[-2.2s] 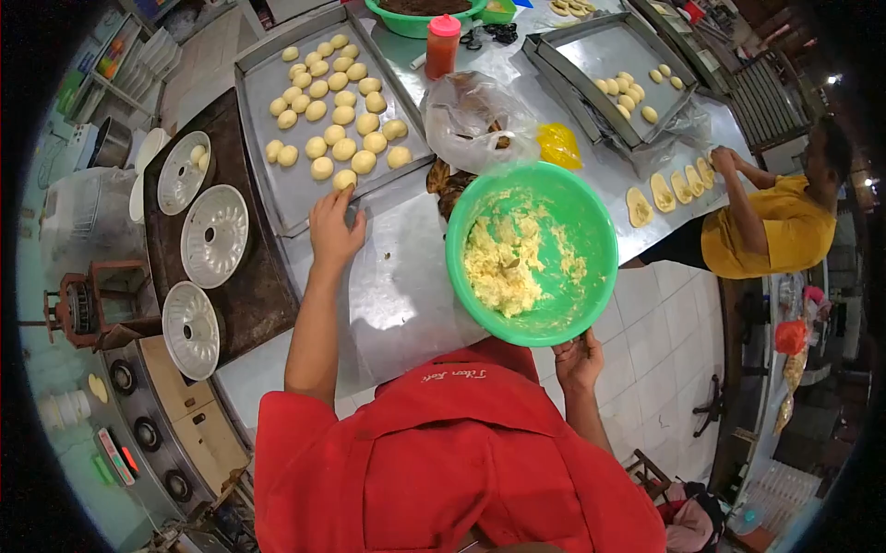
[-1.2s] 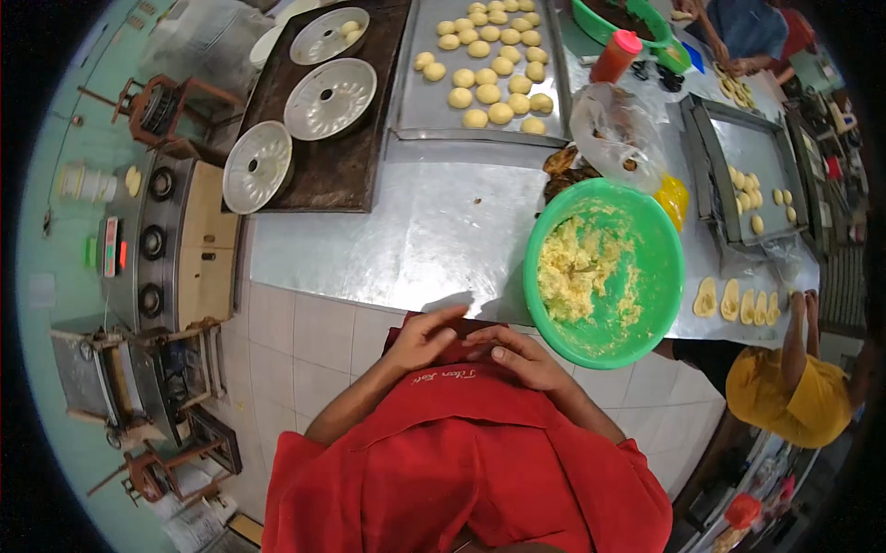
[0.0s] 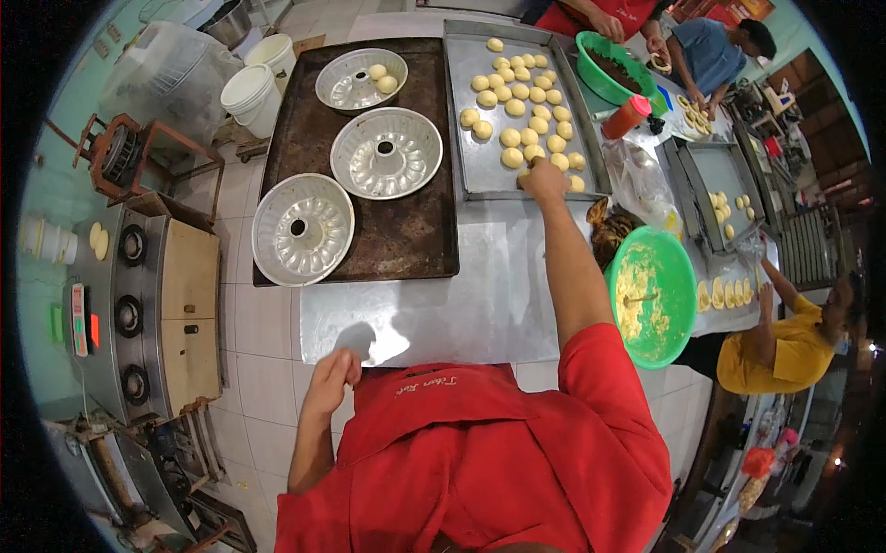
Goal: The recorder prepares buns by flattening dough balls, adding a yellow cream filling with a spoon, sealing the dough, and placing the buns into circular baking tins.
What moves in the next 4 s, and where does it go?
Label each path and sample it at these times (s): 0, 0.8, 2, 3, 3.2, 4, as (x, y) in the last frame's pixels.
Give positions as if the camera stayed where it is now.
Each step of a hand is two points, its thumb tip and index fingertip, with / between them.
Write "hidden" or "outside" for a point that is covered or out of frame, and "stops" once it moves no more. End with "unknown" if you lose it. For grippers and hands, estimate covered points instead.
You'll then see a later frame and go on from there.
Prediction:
metal spoon: (638, 300) (638, 300) (631, 283) (622, 319) (620, 322) (632, 341)
pale dough ball: (525, 180) (518, 325) (548, 325) (576, 325) (583, 319) (589, 304)
left hand: (347, 355)/(359, 368) (515, 333)/(523, 311) (548, 323)/(551, 317) (575, 334)/(582, 319) (582, 327)/(587, 313) (592, 315)/(590, 297)
right hand: (524, 180)/(533, 166) (515, 342)/(532, 317) (629, 302)/(631, 301) (621, 327)/(620, 328) (624, 330)/(620, 326) (635, 345)/(630, 341)

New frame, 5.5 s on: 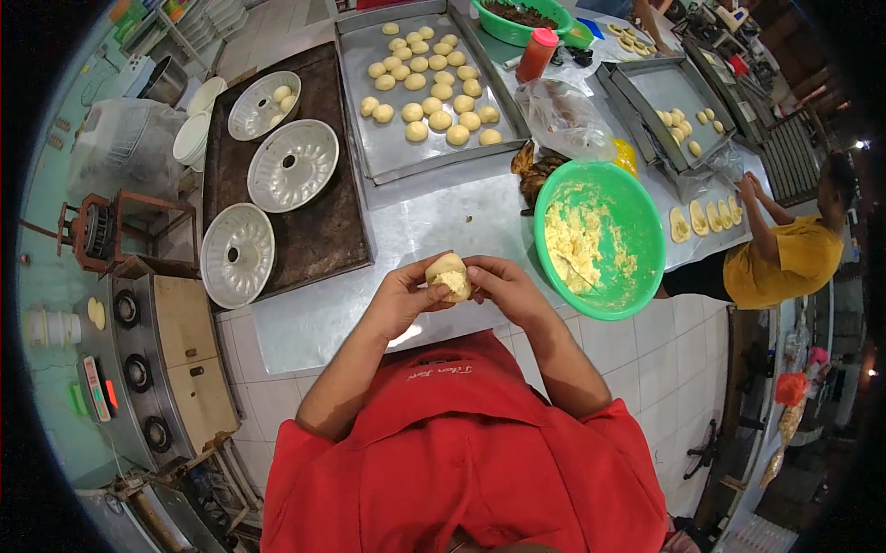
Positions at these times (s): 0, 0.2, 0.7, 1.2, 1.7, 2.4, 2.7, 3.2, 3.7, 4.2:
pale dough ball: (448, 276) (439, 281) (449, 284) (462, 277) (465, 269) (443, 272) (442, 279) (446, 274) (442, 265) (444, 272)
left hand: (448, 287)/(450, 257) (443, 286)/(443, 266) (448, 282)/(456, 280) (461, 276)/(465, 260) (459, 270)/(463, 261) (434, 281)/(433, 263) (431, 288)/(426, 258) (435, 298)/(438, 265) (392, 309)/(395, 284) (367, 330)/(373, 309)
right hand: (469, 276)/(458, 272) (455, 280)/(451, 278) (464, 312)/(458, 288) (472, 292)/(475, 271) (469, 287)/(473, 254) (451, 285)/(451, 273) (449, 285)/(445, 271) (453, 283)/(454, 275) (442, 293)/(434, 283) (433, 271)/(432, 258)

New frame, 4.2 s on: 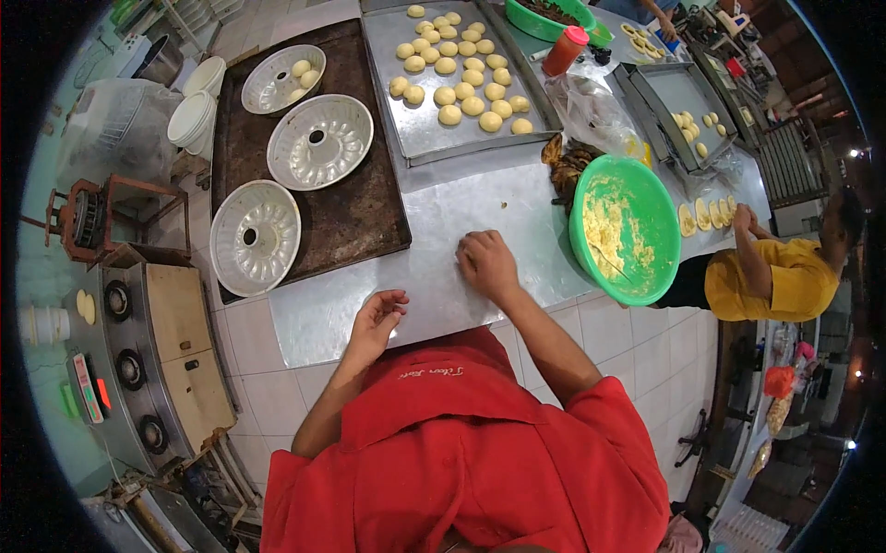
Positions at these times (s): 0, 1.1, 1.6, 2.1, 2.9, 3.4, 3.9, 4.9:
pale dough ball: (478, 257) (461, 260) (466, 256) (474, 254) (500, 258) (407, 172) (272, 101) (276, 103)
left hand: (396, 317)/(402, 295) (413, 319)/(412, 304) (409, 317)/(408, 304) (404, 321)/(401, 310) (350, 317)/(351, 307) (327, 312)/(328, 308) (335, 317)/(327, 308) (330, 307)/(325, 302)
right hand: (466, 256)/(466, 243) (451, 267)/(452, 257) (456, 261)/(458, 252) (462, 257)/(468, 249) (502, 270)/(493, 246) (416, 190)/(412, 158) (287, 102)/(276, 92) (424, 108)/(438, 97)

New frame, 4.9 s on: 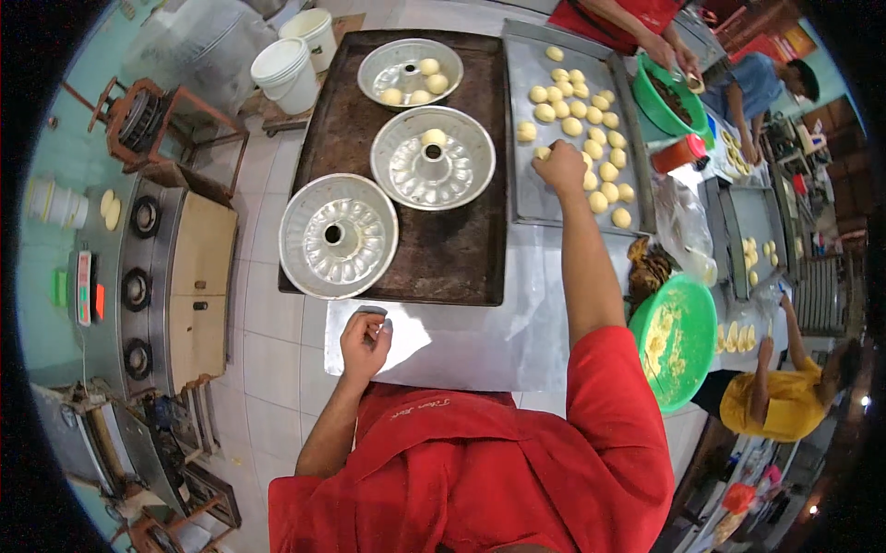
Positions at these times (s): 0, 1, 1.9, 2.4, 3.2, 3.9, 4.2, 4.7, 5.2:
pale dough ball: (544, 153) (603, 349) (598, 360) (614, 367) (651, 357) (622, 345) (600, 350) (567, 354) (560, 341)
left hand: (387, 328)/(384, 322) (588, 337)/(592, 331) (593, 355)/(593, 351) (607, 373)/(609, 359) (636, 335)/(640, 346) (615, 345)/(611, 325) (592, 355)/(598, 330) (557, 352)/(562, 344) (546, 334)/(558, 317)
right hand: (537, 161)/(552, 155) (556, 395)/(589, 353) (656, 379)/(657, 377) (641, 376)/(637, 376) (646, 383)/(657, 364) (649, 365)/(653, 354) (607, 351)/(601, 339) (566, 375)/(577, 354) (560, 351)/(568, 338)

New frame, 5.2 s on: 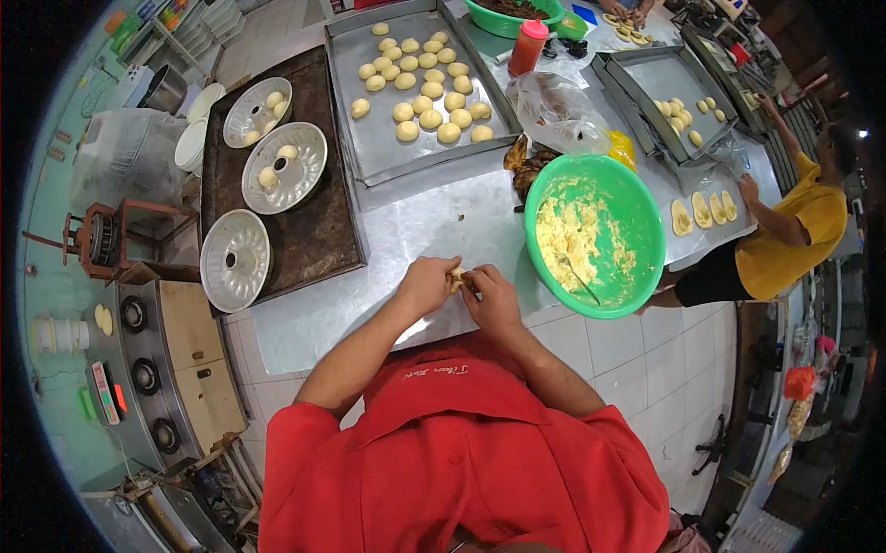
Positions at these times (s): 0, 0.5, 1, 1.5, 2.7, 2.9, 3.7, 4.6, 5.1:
pale dough ball: (454, 279) (455, 270) (445, 272) (457, 264) (469, 278) (438, 279) (470, 262) (471, 287) (318, 163)
left hand: (448, 278)/(458, 258) (450, 271)/(454, 255) (437, 277)/(436, 250) (442, 292)/(451, 262) (345, 335)/(345, 316) (344, 333)/(346, 314) (340, 334)/(341, 318) (317, 328)/(318, 313) (310, 325)/(310, 319)
right hand: (465, 290)/(467, 274) (464, 280)/(460, 261) (457, 274)/(454, 265) (467, 270)/(468, 263) (462, 282)/(461, 267) (429, 281)/(431, 271) (457, 269)/(461, 261) (472, 296)/(468, 276) (335, 174)/(340, 148)

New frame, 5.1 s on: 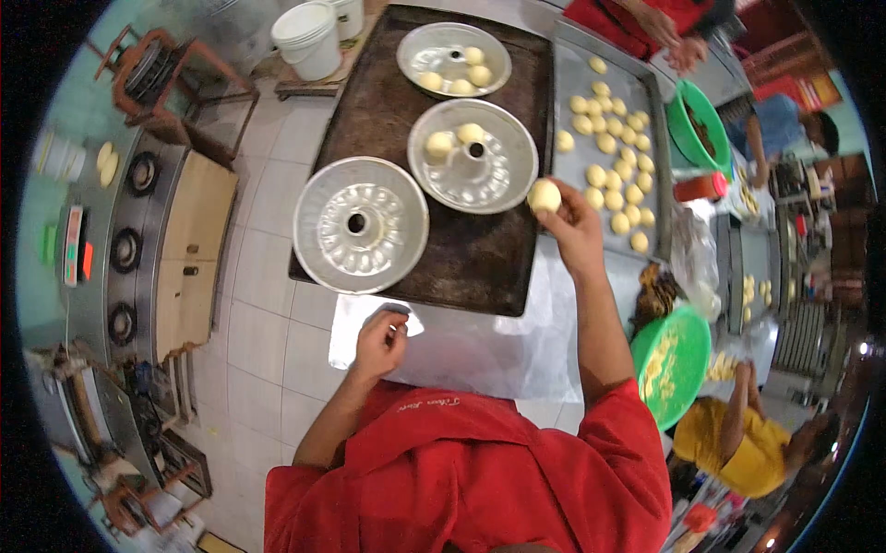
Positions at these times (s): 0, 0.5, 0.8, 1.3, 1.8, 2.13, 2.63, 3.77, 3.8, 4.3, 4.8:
pale dough ball: (544, 196) (426, 49) (422, 58) stops
pale dough ball: (592, 199) (592, 199) (592, 199) (592, 199) (600, 203) (583, 328) (626, 369) (629, 382) (633, 383) (655, 386) (640, 359)
left hand: (401, 327)/(405, 321) (408, 341)/(406, 329) (408, 340)/(405, 331) (398, 323)/(399, 316) (425, 322)/(429, 315) (556, 335)/(558, 312) (614, 358)/(616, 351) (621, 376)/(622, 370) (624, 373)/(627, 371) (655, 364)/(652, 372) (637, 341)/(637, 342)
right hand: (541, 212)/(550, 181) (433, 58)/(438, 38) (432, 66)/(428, 50) (580, 164)/(589, 154) (593, 202)/(601, 194) (572, 335)/(589, 318) (580, 408)/(621, 377) (652, 398)/(649, 394) (653, 400)/(651, 396) (647, 416)/(656, 407) (641, 392)/(646, 386)

